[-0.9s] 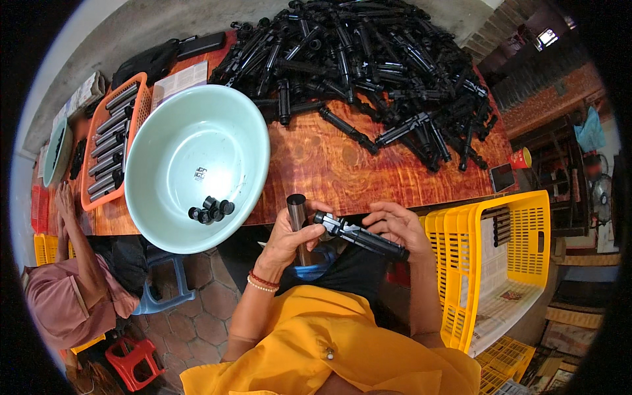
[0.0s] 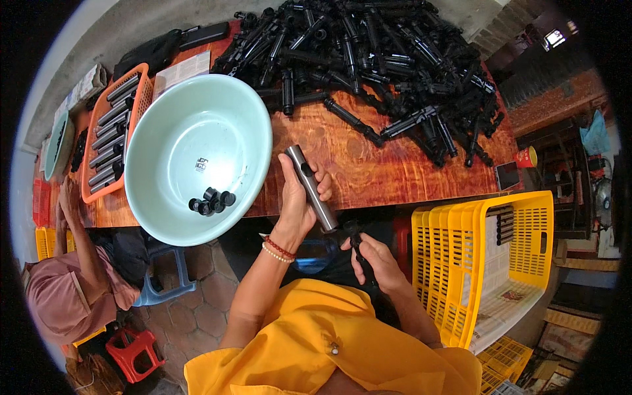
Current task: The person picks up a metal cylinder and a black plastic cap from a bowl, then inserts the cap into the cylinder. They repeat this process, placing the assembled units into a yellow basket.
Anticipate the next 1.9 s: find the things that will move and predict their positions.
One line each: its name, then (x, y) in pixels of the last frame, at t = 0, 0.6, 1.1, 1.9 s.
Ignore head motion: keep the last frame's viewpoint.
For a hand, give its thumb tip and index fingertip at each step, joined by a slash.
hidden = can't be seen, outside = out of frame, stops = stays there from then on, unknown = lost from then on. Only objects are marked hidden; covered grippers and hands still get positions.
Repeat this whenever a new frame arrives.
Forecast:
gray metal cylinder: (312, 189) (324, 198) stops
long black plastic insert: (361, 257) (349, 255) (347, 258) (347, 249)
left hand: (280, 154)/(314, 169) (294, 163)/(328, 184) (295, 167)/(325, 182) (315, 172)/(327, 186)
right hand: (360, 240)/(345, 248) (344, 238)/(334, 245) (340, 250)/(331, 242) (345, 237)/(336, 248)

